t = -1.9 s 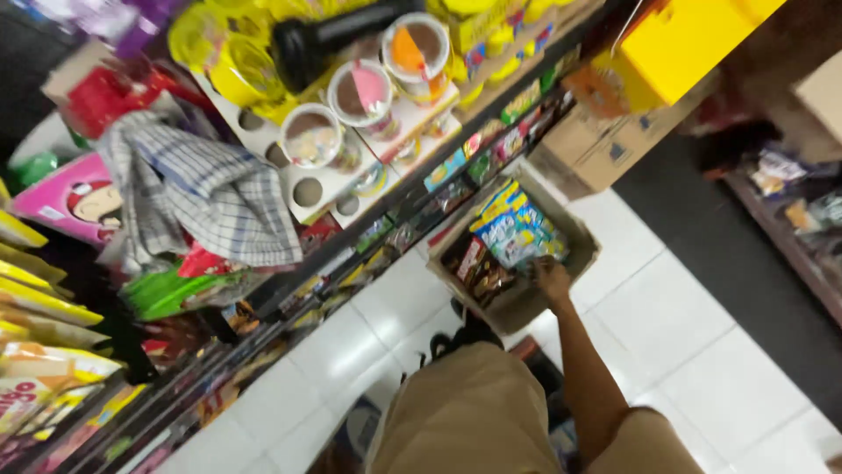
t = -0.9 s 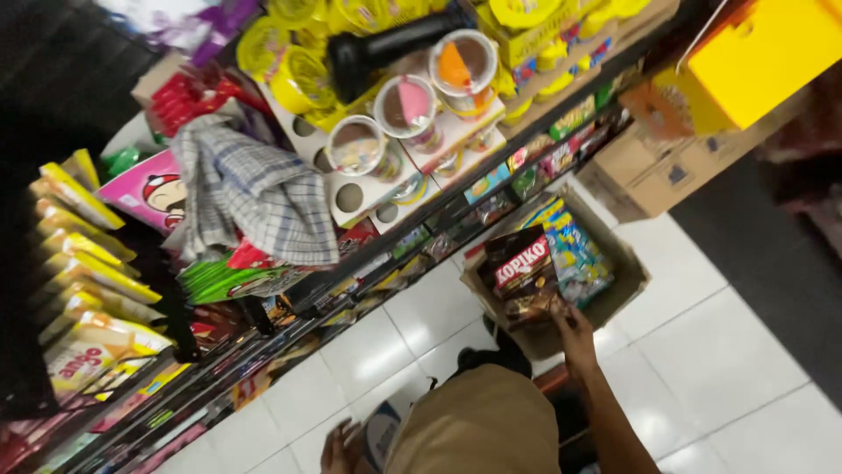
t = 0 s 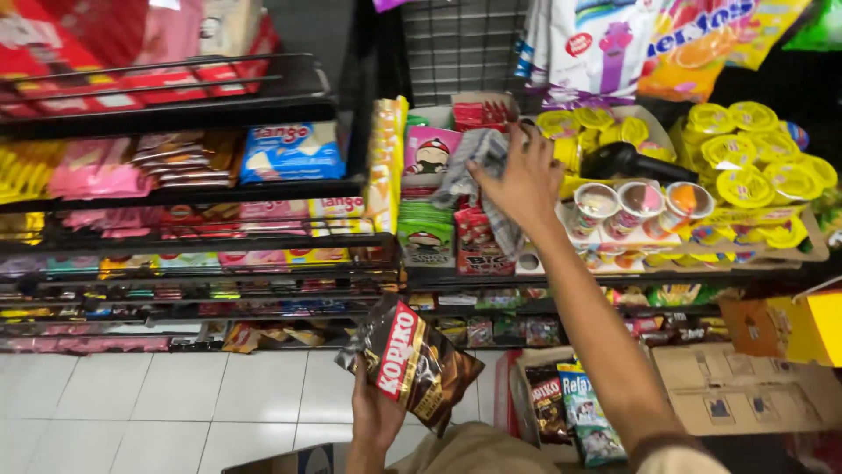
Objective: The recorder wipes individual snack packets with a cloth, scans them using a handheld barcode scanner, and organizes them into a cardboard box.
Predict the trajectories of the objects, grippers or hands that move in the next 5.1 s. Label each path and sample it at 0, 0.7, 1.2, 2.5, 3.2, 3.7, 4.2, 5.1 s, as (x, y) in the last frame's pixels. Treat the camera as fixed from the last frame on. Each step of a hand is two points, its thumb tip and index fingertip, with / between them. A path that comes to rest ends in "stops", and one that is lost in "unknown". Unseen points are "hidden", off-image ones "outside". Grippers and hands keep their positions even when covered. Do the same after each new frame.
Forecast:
dark Kopiko candy bag: (413, 365) (425, 339) (439, 331) (435, 276) (410, 303) (415, 311) (432, 312) (443, 313)
blue and white checked cloth: (476, 178) (540, 288) (487, 356) (439, 370) (460, 366) (475, 357) (487, 395) (515, 328)
left hand: (358, 357)/(392, 339) (374, 324)/(413, 308) (420, 324)/(455, 311) (353, 320)/(419, 307) (368, 302)/(408, 286) (374, 313)/(412, 290) (368, 307)/(408, 286) (406, 325)/(449, 314)
right hand: (473, 171)/(515, 131) (562, 292)/(600, 266) (466, 320)/(479, 281) (398, 354)/(389, 306) (450, 358)/(450, 318) (442, 302)/(442, 264) (503, 339)/(493, 321) (492, 323)/(519, 277)

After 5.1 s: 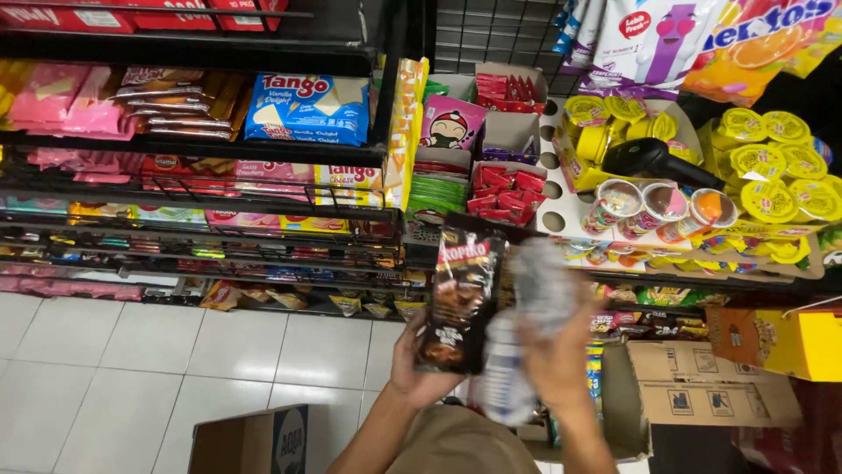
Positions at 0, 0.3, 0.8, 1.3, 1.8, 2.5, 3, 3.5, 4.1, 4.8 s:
dark Kopiko candy bag: (462, 300) (444, 279) (426, 284) (457, 261) (486, 244) (482, 249) (476, 277) (468, 302) (461, 309) (483, 285)
blue and white checked cloth: (529, 323) (490, 349) (497, 367) (464, 343) (488, 331) (486, 347) (529, 348) (561, 351) (531, 186) (531, 186)
black handheld barcode scanner: (651, 159) (651, 159) (651, 159) (651, 159) (651, 159) (651, 159) (651, 159) (651, 159) (651, 159) (711, 150)
left hand: (421, 308)/(467, 302) (396, 292)/(441, 285) (377, 288)/(425, 275) (414, 299)/(465, 289) (437, 318)/(478, 305) (444, 298)/(483, 289) (461, 304)/(483, 293) (452, 308)/(458, 304) (453, 324)/(452, 309) (483, 304)/(481, 291)
right hand: (515, 319)/(552, 276) (453, 389)/(432, 357) (504, 369)/(491, 337) (442, 367)/(455, 305) (458, 328)/(465, 277) (482, 331)/(501, 277) (540, 313)/(568, 265) (565, 322)/(580, 280) (687, 125)/(688, 104) (733, 192)/(752, 146)

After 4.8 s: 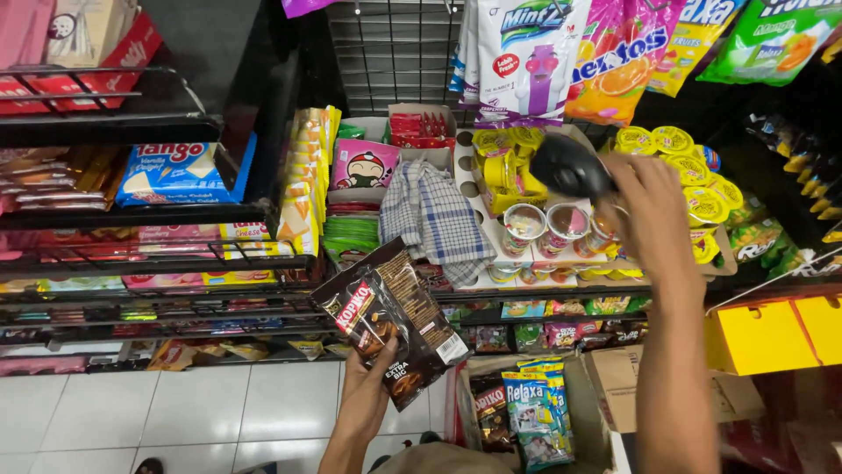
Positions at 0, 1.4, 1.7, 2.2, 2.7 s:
black handheld barcode scanner: (579, 174) (475, 384) (472, 383) (467, 384) (502, 335)
right hand: (600, 213)/(604, 170) (473, 412)/(479, 398) (468, 409)/(471, 395) (464, 410)/(468, 395) (502, 359)/(517, 328)

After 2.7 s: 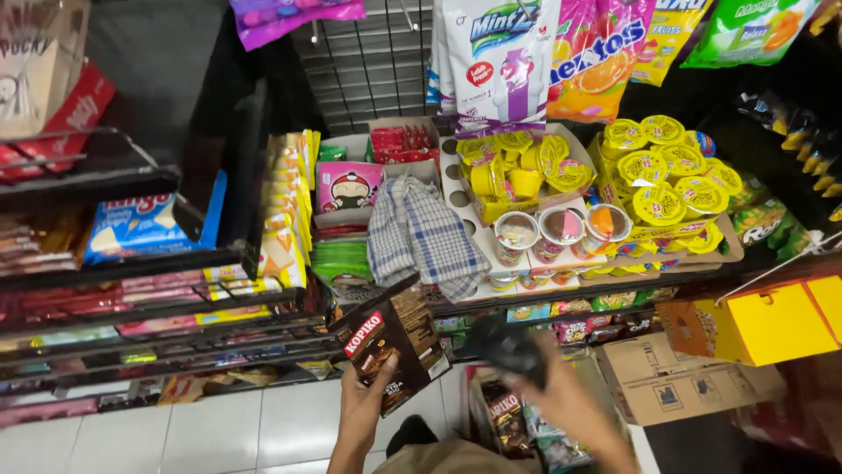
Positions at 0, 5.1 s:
dark Kopiko candy bag: (389, 344) outside
black handheld barcode scanner: (509, 352) (518, 173)
right hand: (512, 377)/(525, 343) outside

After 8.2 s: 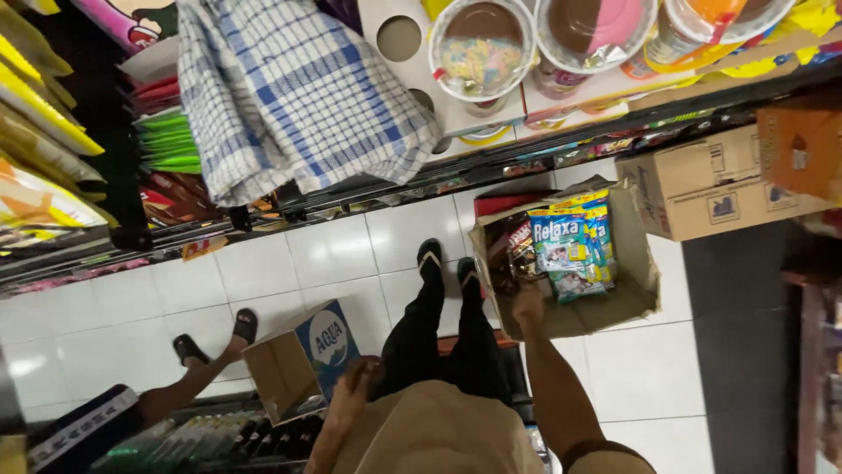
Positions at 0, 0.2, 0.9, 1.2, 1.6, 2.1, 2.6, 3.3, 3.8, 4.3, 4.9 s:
dark Kopiko candy bag: (513, 255) (503, 256) (333, 332) (297, 339) (294, 345) (290, 312) (276, 316) (285, 305) (284, 285) (254, 277) (202, 301)
blue and white checked cloth: (296, 99) (296, 99) (296, 99) (296, 99) (197, 78) (380, 354) (380, 353) (351, 360) (351, 346) (321, 349) (299, 355)
left hand: (367, 363)/(374, 359) (383, 343)/(393, 339) (317, 320)/(375, 296) (270, 338)/(319, 304) (263, 337)/(320, 302) (303, 317)/(366, 293) (302, 326)/(357, 294) (290, 341)/(348, 296) (294, 328)/(350, 287) (279, 326)/(325, 292) (209, 341)/(268, 287)
right hand: (511, 287)/(519, 284) (522, 285)/(527, 283) (433, 297)/(430, 272) (225, 126)/outside (271, 57)/(237, 5) (395, 362)/(377, 337) (368, 388)/(347, 334) (334, 368)/(306, 329) (349, 360)/(311, 327) (296, 376)/(274, 342) (284, 400)/(255, 360)

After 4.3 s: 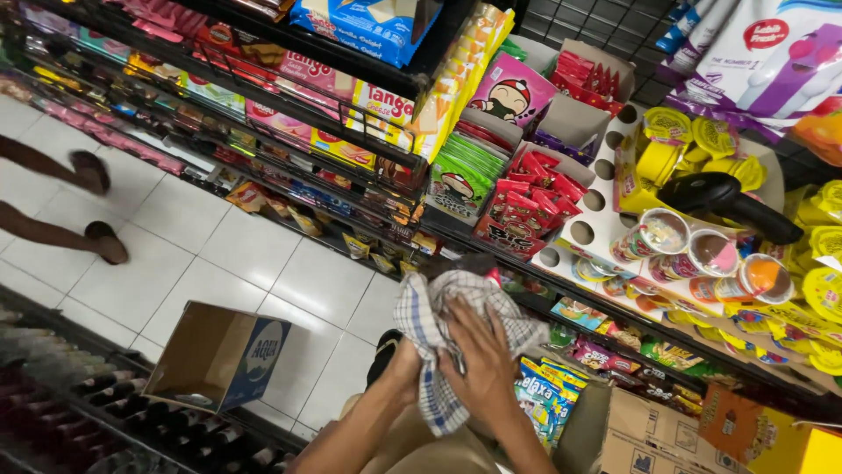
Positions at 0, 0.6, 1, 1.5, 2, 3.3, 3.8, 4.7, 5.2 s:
dark Kopiko candy bag: (476, 267) (432, 258) (449, 238) (427, 251) (445, 248) (447, 329) (425, 294) (389, 241) (376, 266)
blue and white checked cloth: (457, 342) (441, 337) (454, 316) (471, 317) (475, 318) (505, 314) (467, 306) (417, 283) (428, 311)
left hand: (427, 310)/(458, 310) (391, 286)/(438, 281) (418, 294)/(449, 288) (402, 277)/(459, 278) (403, 271)/(448, 274) (453, 285)/(486, 297) unknown
right hand: (444, 346)/(455, 313) (432, 356)/(437, 316) (437, 336)/(448, 293) (449, 345)/(460, 305) (448, 360)/(452, 324) (486, 323)/(496, 299) (451, 314)/(456, 276) (420, 290)/(433, 271) (448, 301)/(473, 274)

